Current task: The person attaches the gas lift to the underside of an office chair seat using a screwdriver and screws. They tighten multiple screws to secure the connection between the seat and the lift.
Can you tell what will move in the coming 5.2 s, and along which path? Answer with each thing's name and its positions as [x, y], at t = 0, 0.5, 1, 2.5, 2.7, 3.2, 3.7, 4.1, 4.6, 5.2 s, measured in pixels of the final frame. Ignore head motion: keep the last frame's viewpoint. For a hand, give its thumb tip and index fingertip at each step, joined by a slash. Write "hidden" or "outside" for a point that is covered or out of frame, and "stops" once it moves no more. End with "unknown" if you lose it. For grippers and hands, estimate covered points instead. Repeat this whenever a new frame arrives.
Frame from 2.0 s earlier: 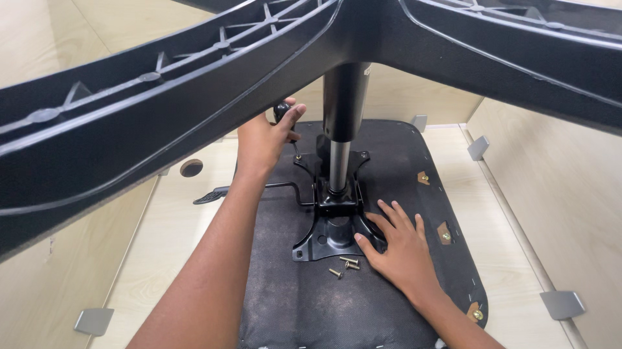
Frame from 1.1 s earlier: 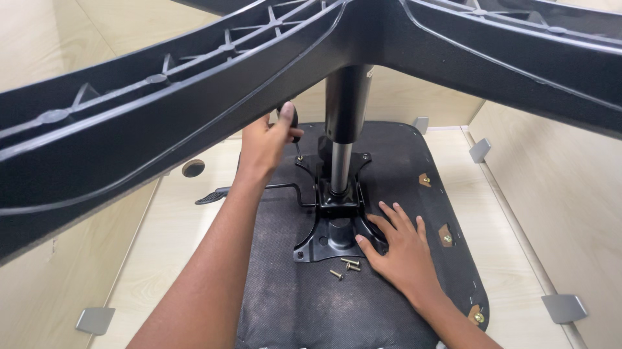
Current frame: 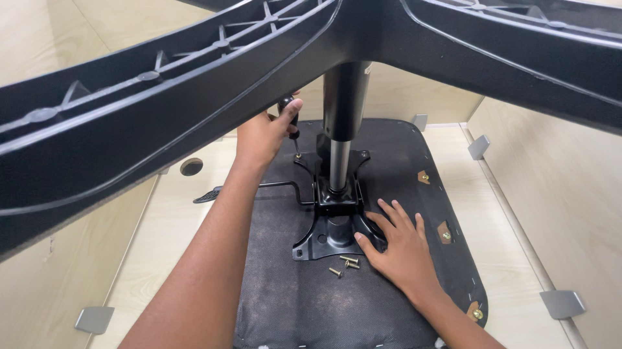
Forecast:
left hand: [300, 104]/[292, 96] [305, 105]/[295, 93] [297, 107]/[287, 94] [296, 113]/[294, 99] [284, 108]/[289, 94] [293, 115]/[295, 94] [289, 105]/[289, 91] [298, 112]/[290, 98] [292, 106]/[288, 94] [278, 103]/[285, 91]

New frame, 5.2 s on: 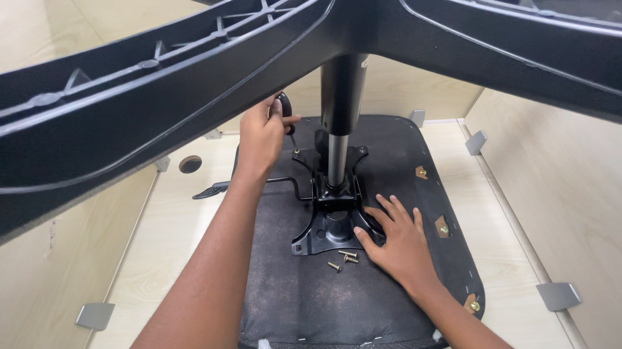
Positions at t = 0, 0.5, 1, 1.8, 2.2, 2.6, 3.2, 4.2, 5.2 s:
left hand: [276, 99]/[284, 87] [288, 99]/[283, 97] [297, 103]/[287, 96] [295, 105]/[286, 99] [296, 103]/[286, 96] [290, 99]/[293, 94] [295, 98]/[289, 100] [294, 104]/[287, 90] [290, 96]/[292, 87]

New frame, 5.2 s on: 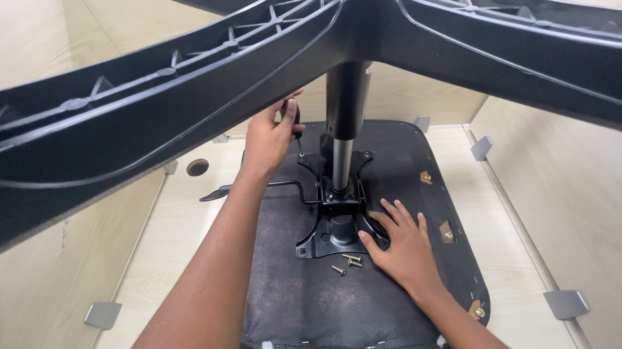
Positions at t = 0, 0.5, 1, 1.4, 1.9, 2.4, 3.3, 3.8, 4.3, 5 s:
left hand: [294, 102]/[296, 93] [301, 107]/[290, 101] [300, 108]/[293, 96] [292, 102]/[292, 99] [306, 105]/[299, 99] [294, 104]/[284, 99] [302, 104]/[290, 106] [287, 106]/[296, 92] [305, 108]/[291, 102] [287, 97]/[299, 91]

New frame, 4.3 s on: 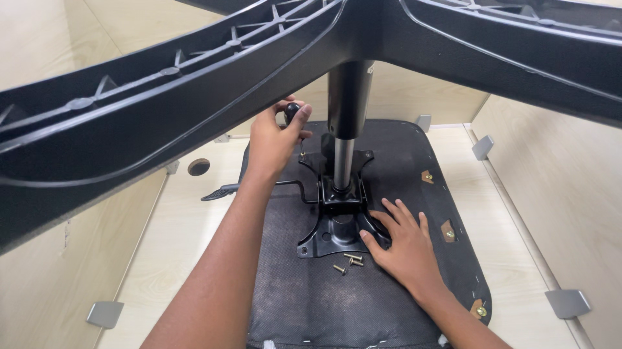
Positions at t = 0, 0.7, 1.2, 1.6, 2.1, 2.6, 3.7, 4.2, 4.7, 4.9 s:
left hand: [306, 107]/[293, 101] [289, 96]/[301, 90] [310, 100]/[300, 100] [286, 97]/[293, 94] [303, 98]/[303, 95] [312, 104]/[293, 99] [289, 93]/[295, 93] [303, 96]/[285, 95] [280, 96]/[294, 96] [296, 92]/[290, 94]

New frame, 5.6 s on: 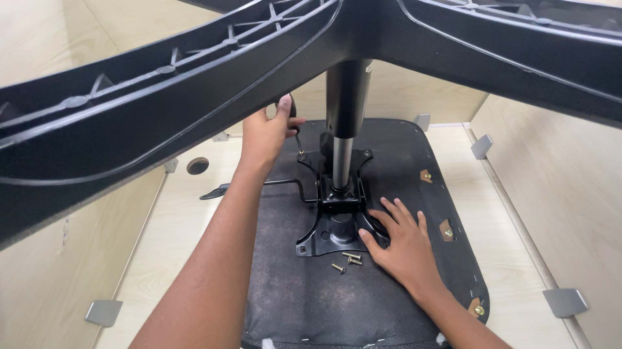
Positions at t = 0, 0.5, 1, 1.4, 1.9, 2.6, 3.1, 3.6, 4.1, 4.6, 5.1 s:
left hand: [285, 97]/[283, 95] [278, 96]/[290, 96] [306, 100]/[295, 96] [284, 93]/[287, 93] [309, 100]/[297, 94] [299, 96]/[290, 98] [282, 94]/[290, 94] [304, 97]/[299, 99] [304, 94]/[284, 93] [283, 93]/[287, 91] [307, 99]/[284, 96]

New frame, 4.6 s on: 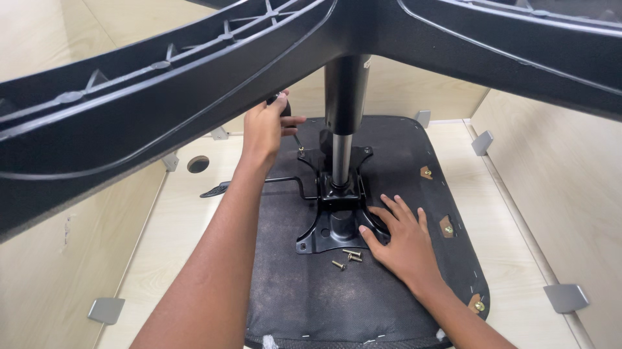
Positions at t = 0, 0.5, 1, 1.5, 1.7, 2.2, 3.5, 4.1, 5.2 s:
black-handled screwdriver: [287, 114] [289, 115] [295, 114] [294, 113] [291, 113] [294, 114] [291, 113] [280, 114] [344, 220]
left hand: [281, 92]/[285, 89] [305, 97]/[282, 95] [295, 90]/[289, 88] [284, 89]/[290, 87] [295, 85]/[286, 88] [282, 89]/[294, 85] [306, 98]/[291, 100] [294, 94]/[280, 95] [326, 191]/[323, 209]

